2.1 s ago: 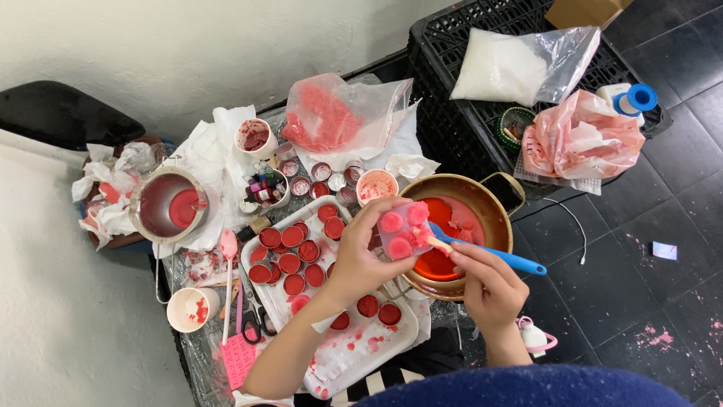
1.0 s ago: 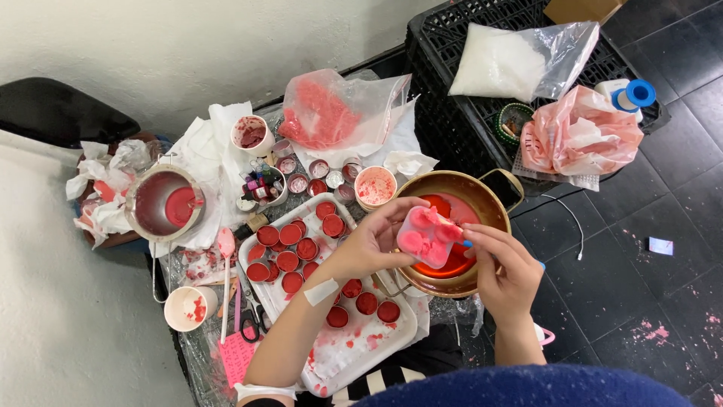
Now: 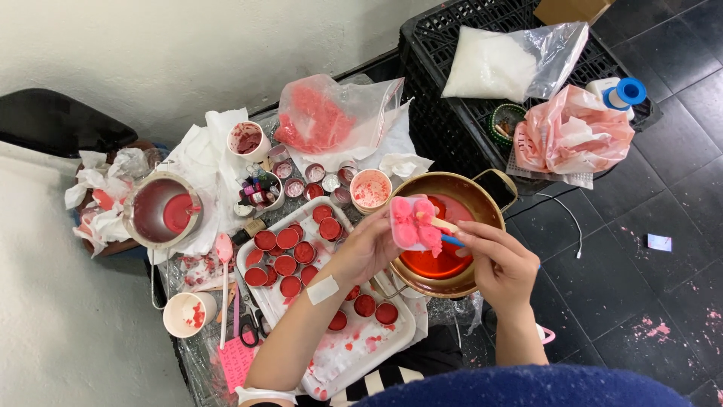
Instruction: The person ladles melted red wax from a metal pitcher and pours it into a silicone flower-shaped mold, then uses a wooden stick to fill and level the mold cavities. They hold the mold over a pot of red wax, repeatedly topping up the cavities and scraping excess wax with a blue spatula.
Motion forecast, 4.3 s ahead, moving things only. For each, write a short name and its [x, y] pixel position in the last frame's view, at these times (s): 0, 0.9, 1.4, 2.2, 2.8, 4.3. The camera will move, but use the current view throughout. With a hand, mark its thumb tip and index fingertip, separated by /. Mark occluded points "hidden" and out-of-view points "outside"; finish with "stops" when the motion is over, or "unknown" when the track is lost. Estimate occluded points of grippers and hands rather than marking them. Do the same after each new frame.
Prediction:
pink silicone flower mold: [413, 223] [423, 231] [418, 231] [423, 230] [424, 236] [433, 231]
wooden stick: [445, 225] [458, 217] [466, 230] [459, 226] [460, 231] [484, 245]
left hand: [396, 214]/[422, 199] [404, 229]/[429, 208] [398, 226]/[422, 209] [401, 223]/[425, 209] [404, 230]/[430, 219] [417, 236]/[430, 201]
right hand: [472, 237]/[461, 233] [485, 233]/[476, 227] [494, 238]/[485, 237] [484, 241]/[475, 236] [480, 236]/[474, 229] [481, 245]/[479, 237]

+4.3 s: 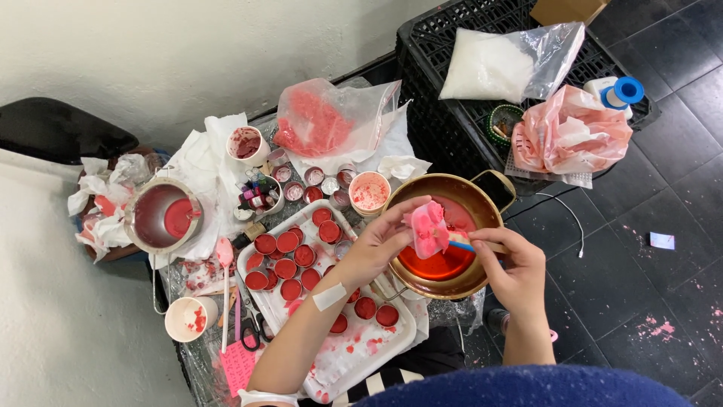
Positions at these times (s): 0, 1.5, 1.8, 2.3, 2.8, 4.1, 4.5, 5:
pink silicone flower mold: [429, 230] [428, 220] [428, 220] [424, 214] [417, 217] [422, 224] [420, 220] [421, 216]
wooden stick: [480, 243] [473, 230] [467, 234] [457, 241] [465, 242] [440, 242] [453, 241] [461, 242]
left hand: [414, 235]/[426, 200] [416, 228]/[426, 194] [416, 229]/[426, 196] [407, 215]/[417, 187] [397, 209]/[419, 187] [401, 225]/[423, 192] [403, 222]/[417, 189] [405, 224]/[412, 185]
right hand: [478, 243]/[475, 235] [491, 235]/[489, 230] [489, 235]/[484, 230] [485, 249]/[482, 243] [487, 251]/[489, 245] [464, 254]/[464, 251] [476, 253]/[474, 243] [472, 250]/[469, 243]

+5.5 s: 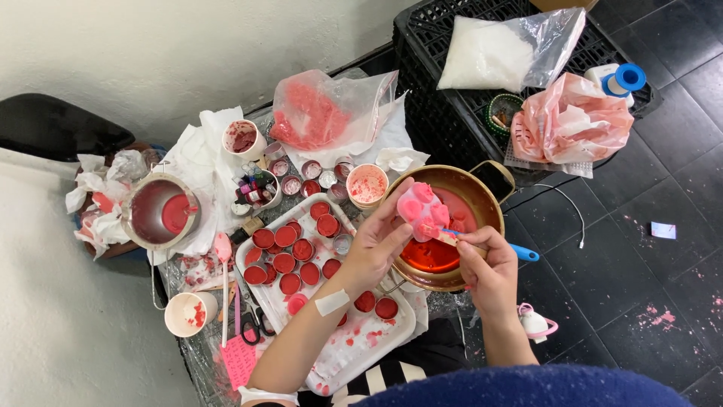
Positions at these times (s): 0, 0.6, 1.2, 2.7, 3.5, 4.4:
wooden stick: [454, 240] [479, 231] [457, 235] [476, 228] [479, 238] [477, 235]
left hand: [411, 228]/[411, 181] [405, 227]/[411, 183] [401, 232]/[412, 187] [388, 215]/[416, 189] stops
right hand: [465, 245]/[464, 241] [494, 241]/[491, 238] [475, 243]/[473, 239] [489, 238]/[489, 230] [496, 247]/[495, 238] [488, 243]/[490, 238]

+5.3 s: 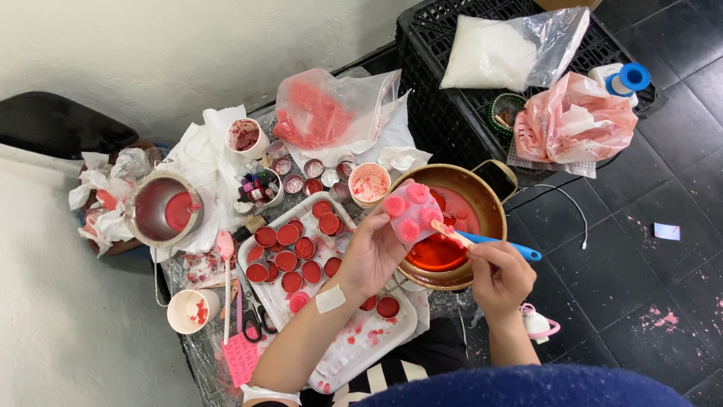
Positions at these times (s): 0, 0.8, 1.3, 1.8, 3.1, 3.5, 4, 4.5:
pink silicone flower mold: [412, 213] [411, 213] [411, 217] [415, 231] [411, 221] [416, 225] [419, 221] [420, 232]
wooden stick: [454, 235] [450, 241] [483, 202] [465, 189] [469, 192] [473, 190] [467, 193] [486, 179]
left hand: [387, 213]/[409, 186] [384, 211]/[407, 188] [385, 218]/[409, 190] [392, 237]/[416, 201] [387, 230]/[403, 190] [395, 239]/[413, 201] [396, 232]/[414, 194] [395, 243]/[426, 209]
right hand: [475, 247]/[477, 247] [475, 247]/[477, 249] [490, 223]/[474, 236] [437, 239]/[455, 226] [421, 253]/[443, 229] [419, 249]/[443, 221] [424, 247]/[434, 213] [439, 225]/[459, 213]

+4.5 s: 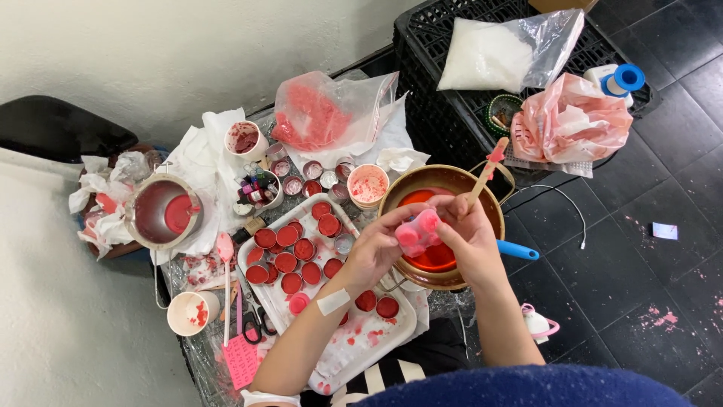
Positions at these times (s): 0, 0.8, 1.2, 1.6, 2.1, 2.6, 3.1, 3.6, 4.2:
pink silicone flower mold: [418, 232] [430, 238] [433, 220] [419, 219] [406, 215] [408, 221] [411, 230] [412, 232] [415, 225]
wooden stick: [483, 179] [492, 178] [486, 184] [491, 187] [493, 211] [495, 205] [494, 209] [485, 228] [485, 240]
left hand: [393, 242]/[424, 209] [409, 254]/[440, 219] [420, 243]/[436, 200] [401, 234]/[418, 190] [380, 215]/[406, 183] [387, 217]/[410, 190] [398, 228]/[420, 201] [396, 223]/[420, 199] [398, 221]/[415, 194]
right hand: [438, 225]/[456, 213] [446, 231]/[464, 214] [428, 237]/[448, 210] [434, 234]/[455, 214] [427, 231]/[463, 223] [444, 223]/[472, 224] [442, 223]/[470, 225] [440, 226]/[472, 235] [437, 233]/[472, 242]

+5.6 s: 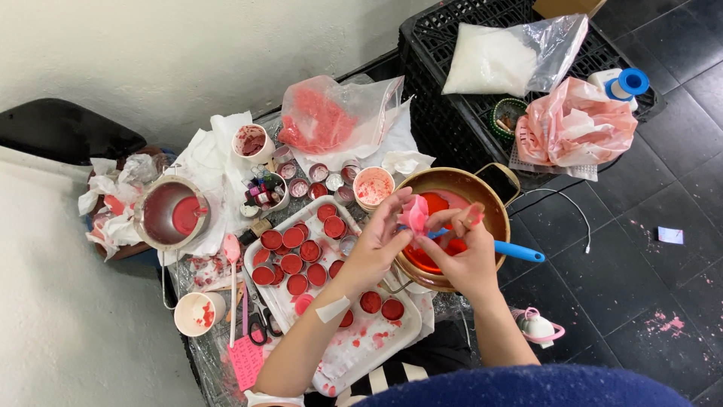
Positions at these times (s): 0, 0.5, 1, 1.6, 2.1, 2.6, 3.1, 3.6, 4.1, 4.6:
wooden stick: [470, 223] [488, 201] [487, 206] [496, 222] [485, 205] [483, 228] [452, 253] [464, 256] [468, 252] [441, 283]
left hand: [408, 234]/[407, 190] [414, 235]/[416, 214] [413, 231]/[408, 215] [416, 227]/[411, 212] [414, 232]/[410, 214] [387, 221]/[384, 199] [386, 231]/[396, 201] [392, 237]/[400, 207] [396, 239]/[402, 209] [394, 226]/[408, 201]
right hand: [420, 238]/[458, 236] [428, 235]/[462, 232] [425, 235]/[460, 236] [430, 236]/[463, 241] [430, 233]/[460, 236] [432, 240]/[468, 242] [409, 253]/[447, 247] [412, 258]/[453, 245] [417, 252]/[455, 245] [414, 249]/[446, 255]

